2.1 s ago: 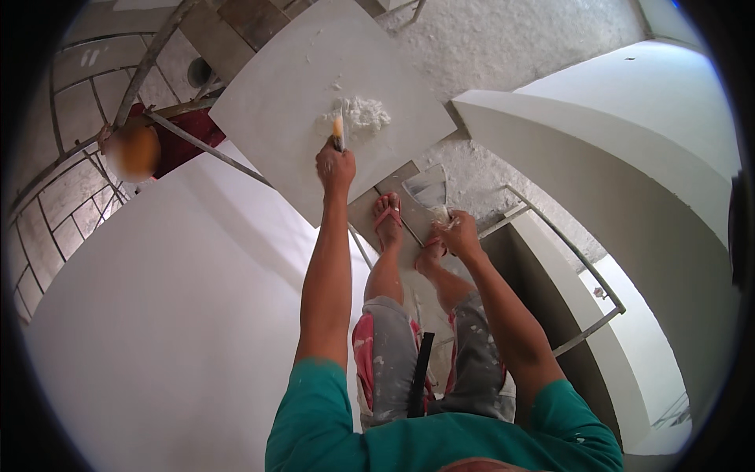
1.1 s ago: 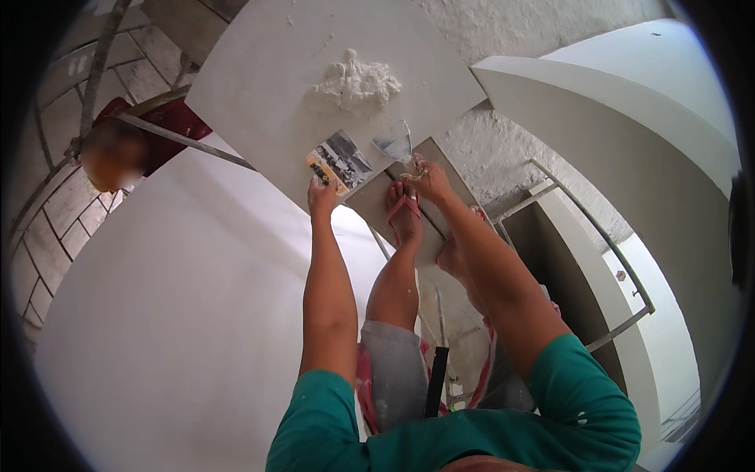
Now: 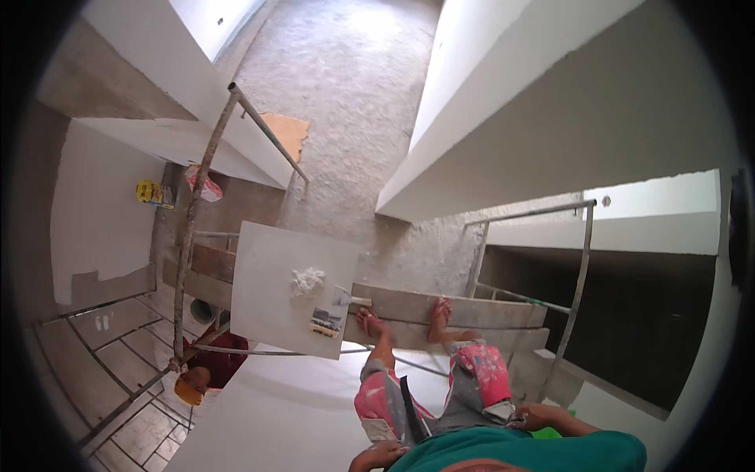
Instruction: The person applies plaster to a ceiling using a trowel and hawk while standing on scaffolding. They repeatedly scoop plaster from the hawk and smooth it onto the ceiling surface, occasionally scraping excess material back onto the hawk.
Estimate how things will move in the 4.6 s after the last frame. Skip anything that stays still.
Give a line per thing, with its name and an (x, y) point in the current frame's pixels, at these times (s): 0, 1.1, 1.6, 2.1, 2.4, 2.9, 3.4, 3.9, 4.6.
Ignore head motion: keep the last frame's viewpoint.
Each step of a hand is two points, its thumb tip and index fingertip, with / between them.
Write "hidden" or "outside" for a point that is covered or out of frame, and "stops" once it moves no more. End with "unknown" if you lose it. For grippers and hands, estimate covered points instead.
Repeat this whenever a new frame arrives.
left hand: (403, 445)/(396, 449) (439, 347)/(436, 339) (516, 279)/(510, 275) (585, 258)/(584, 249) (582, 244)/(578, 235) stops
right hand: (506, 426)/(508, 420) (564, 345)/(565, 347) (561, 335)/(558, 339) (559, 329)/(554, 333) (558, 328)/(556, 330) (562, 329)/(561, 331) stops

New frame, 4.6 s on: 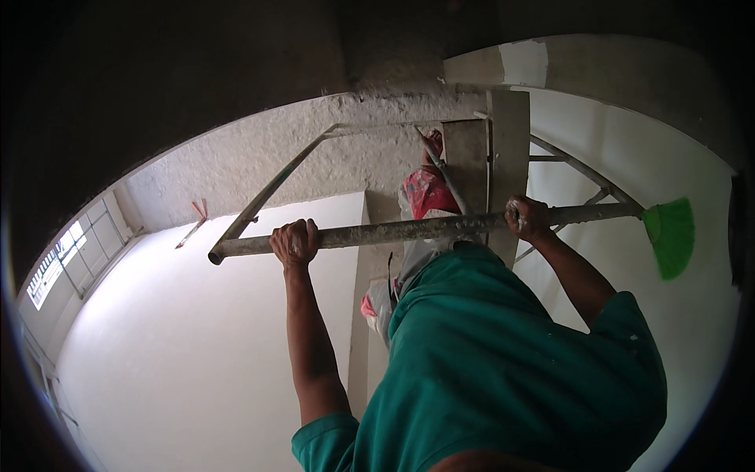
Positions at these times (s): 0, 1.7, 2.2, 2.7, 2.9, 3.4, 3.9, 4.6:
left hand: (311, 221)/(304, 236) (279, 233)/(252, 201) unknown
right hand: (509, 212)/(512, 208) (452, 208)/(457, 198) unknown

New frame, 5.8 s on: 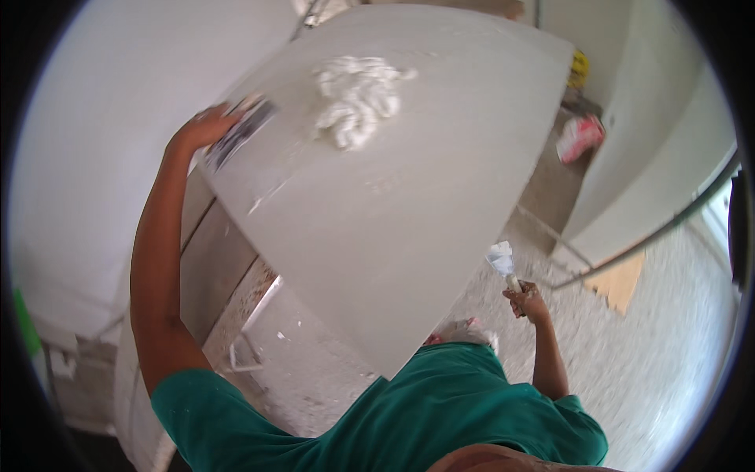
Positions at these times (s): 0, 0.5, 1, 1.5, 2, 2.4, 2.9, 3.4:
wide scraper with orange and black grip: (239, 130) (207, 148) (323, 280) (411, 356) (470, 248) (453, 298) (489, 198) (495, 249)
putty knife with wooden handle: (505, 264) (506, 306) (547, 289) (569, 265) (602, 161) (563, 118) (546, 63) (528, 78)
left hand: (235, 110)/(224, 111) (200, 130)/(191, 117) unknown
right hand: (503, 291)/(509, 293) (505, 326)/(513, 321) (561, 313)/(559, 304) (582, 286)/(578, 282) (607, 185)/(610, 178) (565, 131)/(571, 134) (543, 76)/(544, 77) (537, 87)/(541, 91)

